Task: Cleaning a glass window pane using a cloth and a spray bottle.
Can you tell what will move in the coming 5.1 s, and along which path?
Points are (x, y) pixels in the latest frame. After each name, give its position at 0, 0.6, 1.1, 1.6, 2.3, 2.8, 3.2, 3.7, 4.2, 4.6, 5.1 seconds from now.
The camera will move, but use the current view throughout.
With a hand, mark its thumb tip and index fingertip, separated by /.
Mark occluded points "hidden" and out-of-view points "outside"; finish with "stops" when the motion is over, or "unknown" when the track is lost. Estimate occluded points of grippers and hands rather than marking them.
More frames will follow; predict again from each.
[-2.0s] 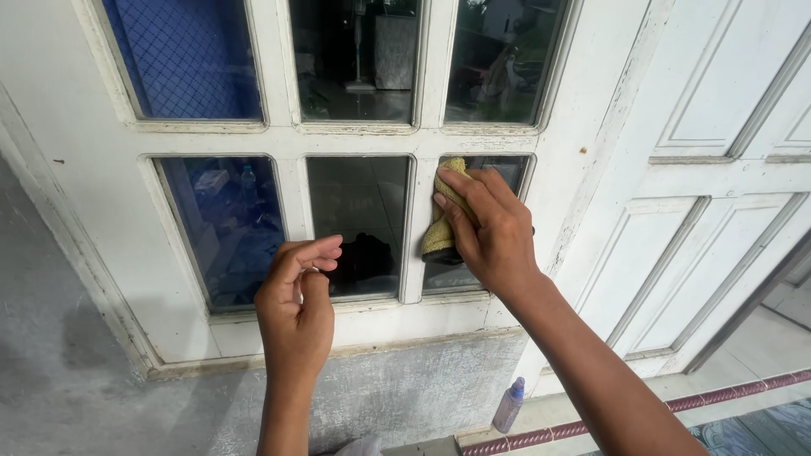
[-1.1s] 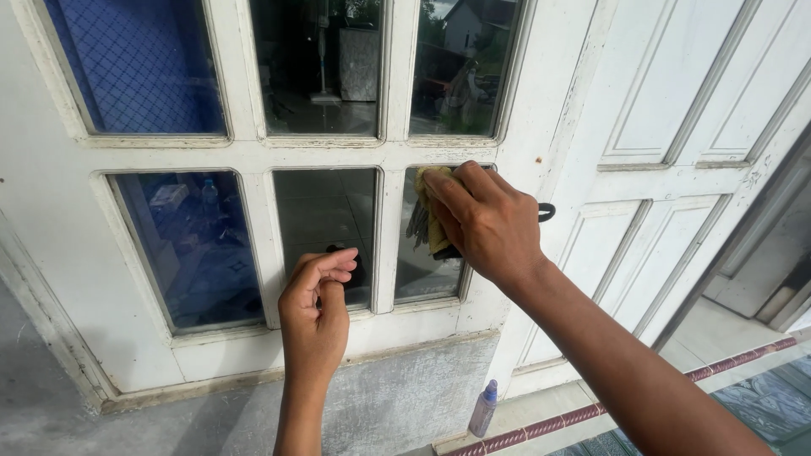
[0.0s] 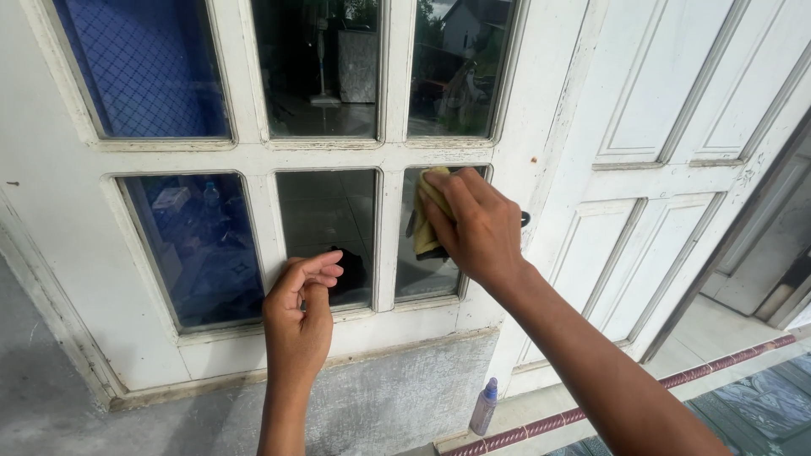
yellow cloth with black trim: (435, 212) (417, 292) (407, 328) (460, 315) (414, 210) (475, 209) (456, 316) (432, 282) (415, 222) (417, 294) (461, 207)
right hand: (432, 194)/(439, 173) (411, 291)/(415, 270) (400, 313)/(400, 296) (461, 318)/(459, 293) (422, 215)/(418, 191) (476, 198)/(492, 188) (455, 295)/(466, 283) (442, 281)/(445, 264) (420, 211)/(424, 192) (420, 285)/(412, 274) (466, 202)/(469, 180)

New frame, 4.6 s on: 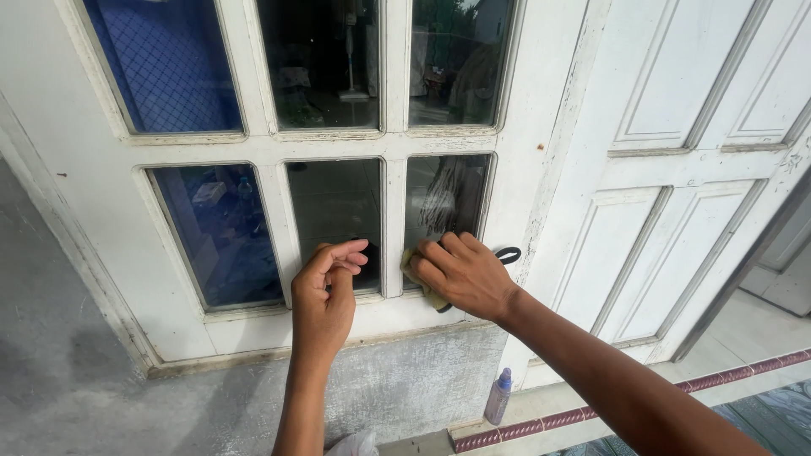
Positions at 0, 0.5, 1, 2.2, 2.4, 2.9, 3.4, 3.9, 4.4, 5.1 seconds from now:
yellow cloth with black trim: (428, 281) (471, 196) (471, 295) (501, 211) (490, 211) (486, 223) (402, 308) (379, 340) (357, 339) (460, 296)
left hand: (343, 268)/(367, 243) (342, 264)/(364, 240) (350, 270)/(375, 247) (494, 169)/(485, 153) (492, 184)/(490, 164) (484, 202)/(486, 182) (447, 300)/(454, 285) (424, 311)/(424, 300) (405, 312)/(405, 292) (429, 267)/(429, 248)
right hand: (432, 273)/(424, 262) (477, 191)/(479, 170) (471, 290)/(481, 278) (560, 212)/(545, 205) (550, 213)/(535, 207) (545, 214)/(532, 209) (542, 214)/(528, 210) (572, 218)/(557, 215) (564, 220)/(549, 218) (476, 291)/(466, 241)

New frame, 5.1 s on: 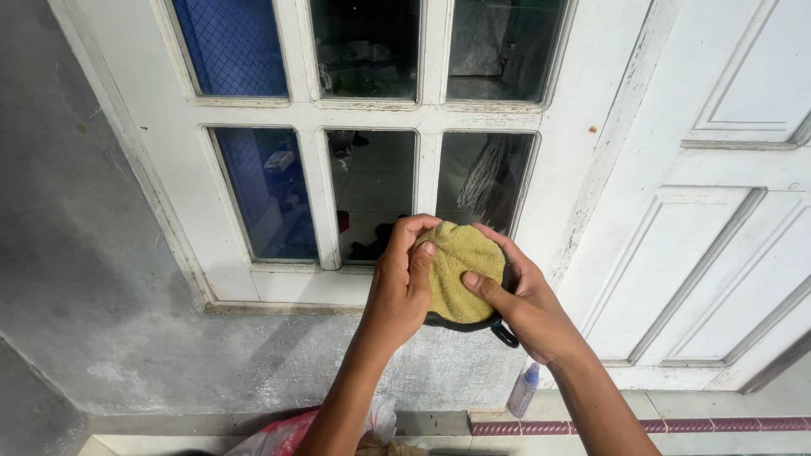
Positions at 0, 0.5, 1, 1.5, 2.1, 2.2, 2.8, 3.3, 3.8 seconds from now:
yellow cloth with black trim: (459, 275) (467, 196) (431, 202) (423, 220) (459, 271) (462, 265) (429, 218) (428, 171) (466, 233)
left hand: (429, 242)/(433, 224) (380, 232)/(375, 199) (332, 216)/(336, 194) (333, 213)/(336, 192) (326, 216)/(331, 193) (326, 219)/(330, 196) (325, 223)/(331, 201) (331, 224)/(337, 203) (335, 233)/(342, 211)
right hand: (473, 271)/(478, 224) (472, 232)/(467, 195) (437, 231)/(422, 197) (448, 244)/(422, 224) (452, 290)/(473, 263) (466, 279)/(477, 255) (435, 243)/(433, 218) (446, 192)/(430, 149) (465, 251)/(482, 226)

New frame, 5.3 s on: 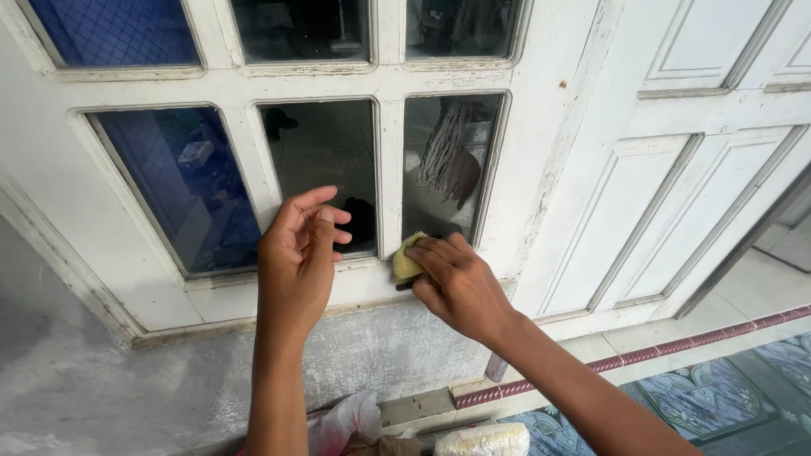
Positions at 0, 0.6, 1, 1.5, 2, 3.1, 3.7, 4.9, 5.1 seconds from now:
yellow cloth with black trim: (409, 260) (453, 206) (469, 128) (449, 130) (437, 189) (463, 127) (432, 250) (442, 159) (448, 132)
left hand: (329, 212)/(336, 194) (419, 193)/(406, 199) (487, 141)/(457, 99) (458, 175)/(473, 117) (446, 225)/(466, 174) (461, 174)/(493, 100) (446, 279)/(463, 240) (449, 200)/(468, 128) (456, 172)/(469, 91)
right hand: (420, 282)/(417, 248) (471, 235)/(490, 186) (554, 167)/(556, 140) (545, 173)/(533, 163) (552, 168)/(539, 160) (537, 173)/(523, 166) (540, 182)/(526, 172) (532, 172)/(517, 163) (531, 171)/(516, 161)

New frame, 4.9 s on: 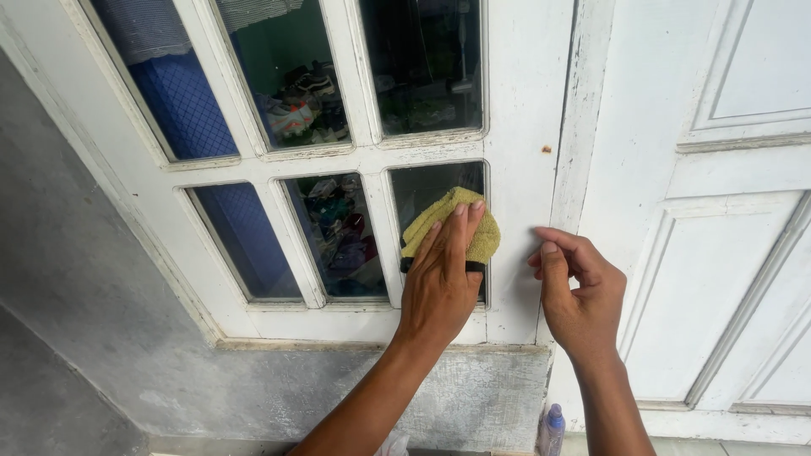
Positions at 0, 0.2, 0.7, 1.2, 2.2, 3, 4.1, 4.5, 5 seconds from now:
yellow cloth with black trim: (451, 229) (452, 207) (417, 208) (436, 317) (439, 245) (431, 292) (437, 311) (419, 216) (426, 315)
left hand: (470, 264)/(462, 207) (472, 240)/(456, 178) (431, 243)/(381, 186) (427, 320)/(417, 257) (423, 286)/(415, 295) (318, 275)/(338, 255) (314, 282)/(335, 263) (316, 282)/(337, 265) (321, 282)/(342, 264)
right hand: (550, 247)/(536, 236) (549, 246)/(535, 234) (543, 250)/(529, 240) (535, 262)/(520, 250) (453, 257)/(453, 239) (421, 333)/(416, 286) (449, 341)/(417, 302) (432, 249)/(391, 222) (437, 337)/(413, 306)

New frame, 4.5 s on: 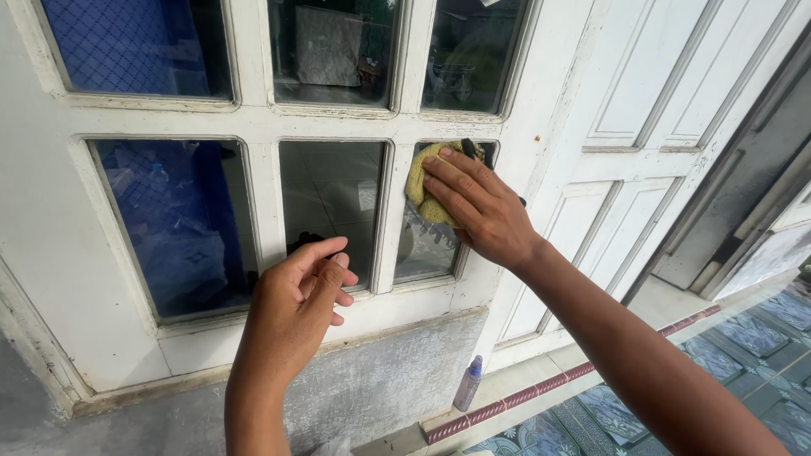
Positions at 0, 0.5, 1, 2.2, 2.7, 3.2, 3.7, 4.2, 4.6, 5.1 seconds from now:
yellow cloth with black trim: (438, 182) (426, 285) (435, 181) (428, 286) (430, 265) (458, 285) (422, 296) (461, 255) (425, 300) (442, 293)
left hand: (343, 264)/(346, 244) (349, 263)/(351, 242) (355, 263)/(357, 243) (371, 264)/(369, 245) (376, 264)/(371, 249) (374, 260)/(371, 245) (375, 256)/(373, 241) (418, 255)/(417, 270) (405, 269)/(407, 263) (421, 262)/(412, 252)
right hand: (437, 217)/(421, 188) (434, 305)/(418, 277) (427, 208)/(414, 177) (435, 308)/(424, 273) (437, 285)/(428, 247) (479, 299)/(440, 276) (433, 319)/(416, 284) (459, 279)/(460, 233) (444, 358)/(441, 286) (464, 262)/(455, 247)

